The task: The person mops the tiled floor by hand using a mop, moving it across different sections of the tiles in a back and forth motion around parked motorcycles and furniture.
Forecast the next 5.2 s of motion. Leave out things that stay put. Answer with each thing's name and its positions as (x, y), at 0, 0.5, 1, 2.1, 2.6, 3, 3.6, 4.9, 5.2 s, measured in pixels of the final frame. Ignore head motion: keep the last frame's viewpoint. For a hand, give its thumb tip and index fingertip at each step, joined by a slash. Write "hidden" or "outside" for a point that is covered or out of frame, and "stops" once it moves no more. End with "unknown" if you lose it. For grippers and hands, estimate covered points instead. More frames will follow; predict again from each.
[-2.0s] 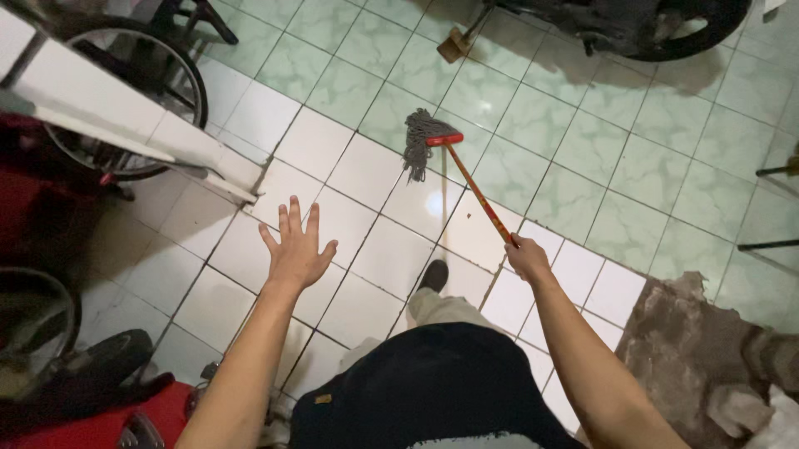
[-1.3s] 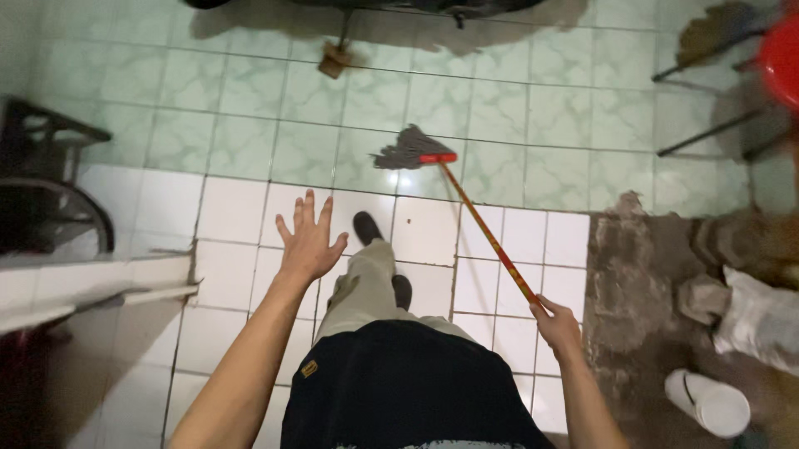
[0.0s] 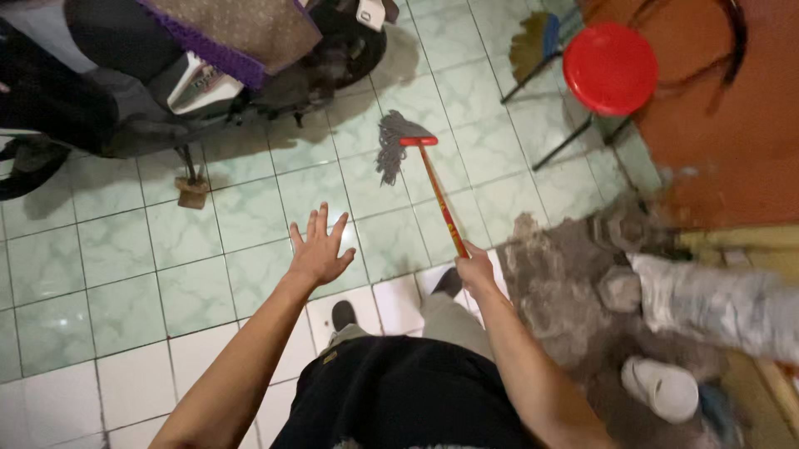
string mop with orange handle and grey head: (432, 175) (449, 92) (430, 8) (452, 49) (393, 159) (333, 220) (221, 286) (40, 320) (36, 314)
left hand: (351, 253)/(343, 214) (400, 179)/(376, 144) (423, 38)/(398, 11) (459, 111)/(421, 104) (431, 206)/(391, 215) (404, 297)/(369, 322) (262, 372)/(222, 401) (110, 406)/(71, 439) (86, 402)/(46, 436)
right hand: (457, 257)/(463, 238) (486, 159)/(489, 144) (487, 54)/(489, 47) (562, 25)/(537, 20) (479, 107)/(454, 109) (400, 164)/(379, 166) (290, 238)/(278, 236) (73, 287)/(86, 276) (80, 279)/(77, 274)

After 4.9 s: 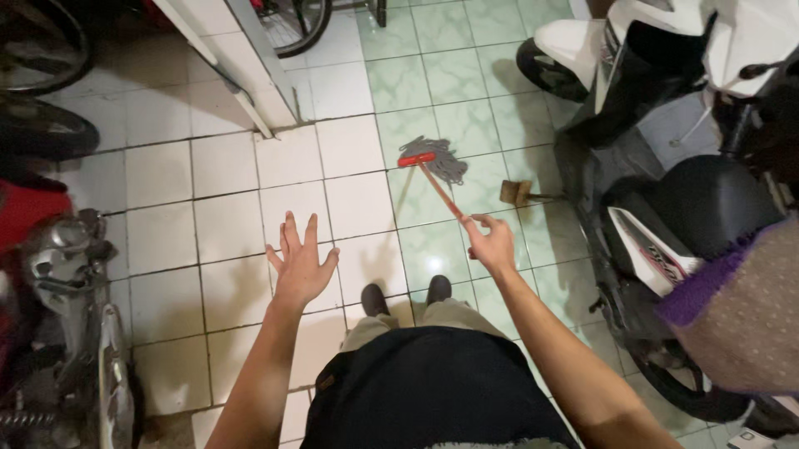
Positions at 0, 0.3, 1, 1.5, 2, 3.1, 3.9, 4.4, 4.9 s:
string mop with orange handle and grey head: (432, 181) (435, 166) (425, 108) (443, 44) outside outside outside (419, 13) (392, 71)
left hand: (337, 254)/(311, 217) (346, 232)/(319, 196) (344, 166)/(321, 132) (370, 110)/(351, 74) (404, 44)/(385, 9) outside outside (374, 55)/(349, 31) (355, 86)/(329, 61)
right hand: (465, 216)/(471, 216) (467, 206)/(471, 199) (453, 141)/(461, 130) (459, 81)/(468, 70) (477, 6)/outside outside (473, 4)/(466, 0) (495, 44)/(478, 37) (481, 103)/(465, 92)

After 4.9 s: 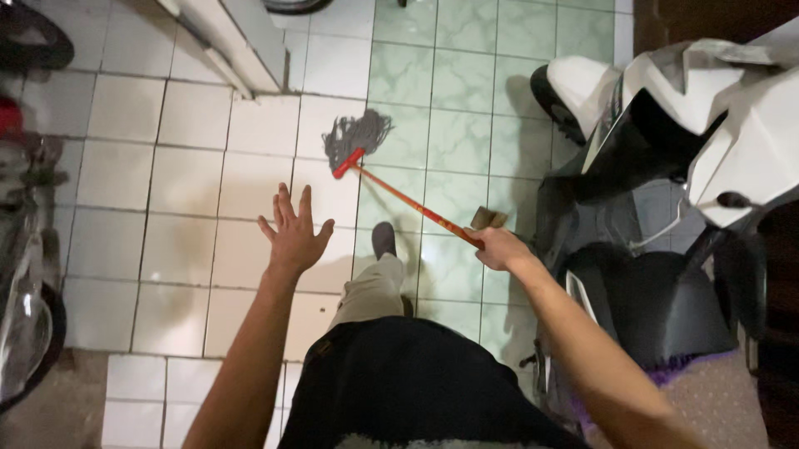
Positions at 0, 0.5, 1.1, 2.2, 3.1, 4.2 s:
string mop with orange handle and grey head: (386, 187) (347, 198) (257, 208) (89, 73) (207, 174) (303, 120)
left hand: (332, 224)/(305, 188) (249, 277)/(209, 244) (151, 316)/(102, 292) outside outside/(1, 84) (141, 54)/(153, 8)
right hand: (482, 253)/(466, 229) (420, 259)/(421, 242) (353, 247)/(349, 231) (165, 129)/(171, 112) (215, 282)/(235, 273) (288, 210)/(308, 206)

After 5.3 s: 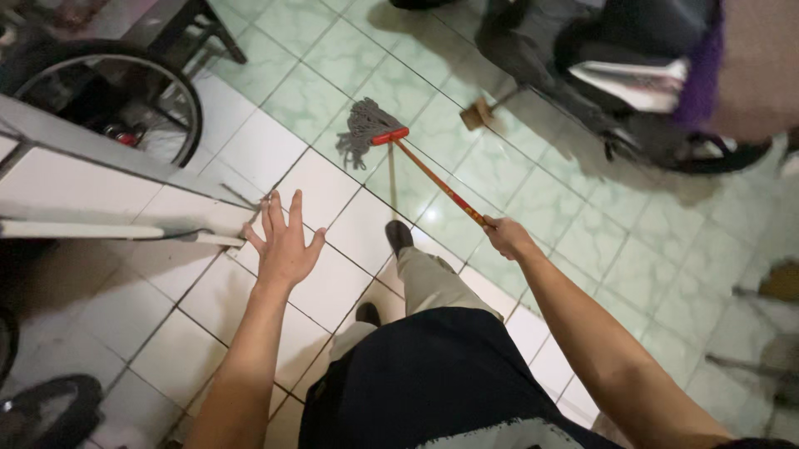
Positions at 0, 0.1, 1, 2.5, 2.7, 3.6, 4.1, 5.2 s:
string mop with orange handle and grey head: (419, 163) (438, 167) (539, 338) outside outside (691, 339) (539, 354) (333, 314)
left hand: (324, 232)/(295, 192) (331, 227)/(312, 184) (422, 266)/(441, 224) outside outside (647, 373)/(632, 330) (514, 436)/(476, 406) outside
right hand: (486, 228)/(484, 219) (494, 248)/(494, 238) (514, 446)/(521, 439) outside outside (775, 445)/(757, 420) (625, 399)/(609, 378) (419, 327)/(410, 311)

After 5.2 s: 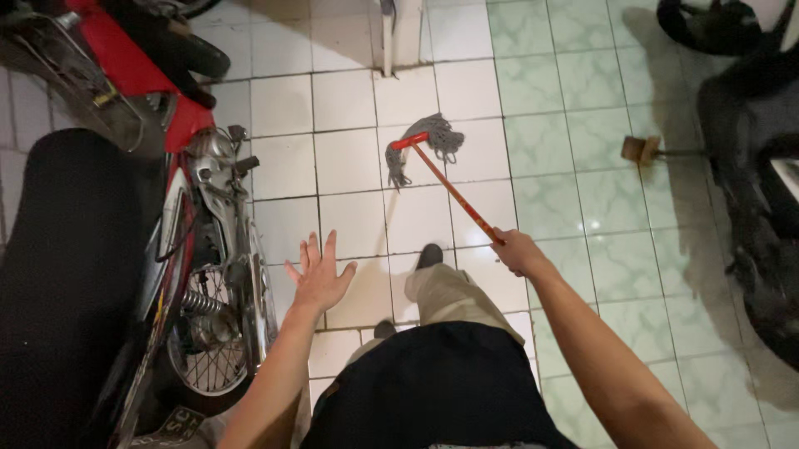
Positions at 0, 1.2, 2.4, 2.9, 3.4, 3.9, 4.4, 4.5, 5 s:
string mop with orange handle and grey head: (437, 173) (533, 136) (604, 34) outside outside outside outside outside outside
left hand: (354, 267)/(330, 232) (406, 150)/(403, 118) (503, 29)/(496, 1) outside outside outside outside outside outside
right hand: (493, 242)/(492, 228) (540, 240)/(548, 235) (608, 93)/(609, 97) (622, 52)/(625, 53) (659, 11)/(659, 21) outside outside outside outside

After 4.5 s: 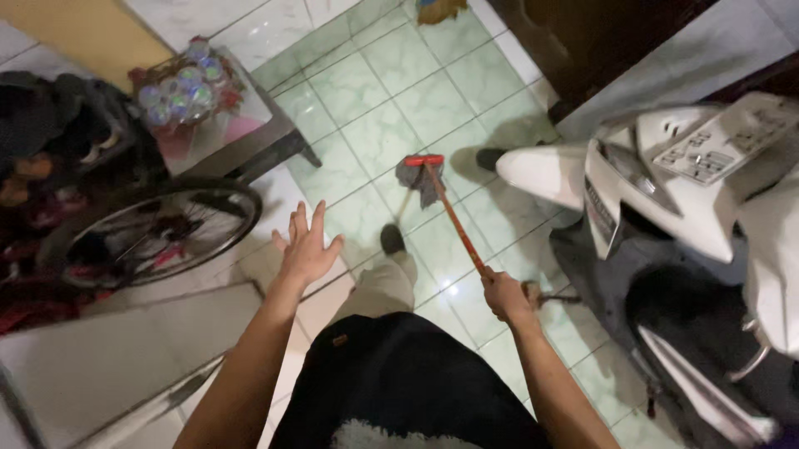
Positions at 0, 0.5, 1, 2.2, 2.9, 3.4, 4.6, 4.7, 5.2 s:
string mop with orange handle and grey head: (446, 203) (481, 118) (420, 118) (264, 424) (168, 441) outside outside outside outside
left hand: (342, 240)/(320, 204) (427, 182)/(400, 153) (352, 253)/(305, 244) outside outside outside outside outside outside
right hand: (484, 278)/(483, 274) (532, 161)/(531, 173) (516, 142)/(492, 133) (332, 363)/(316, 358) (227, 420)/(229, 405) outside/(202, 443) outside outside outside

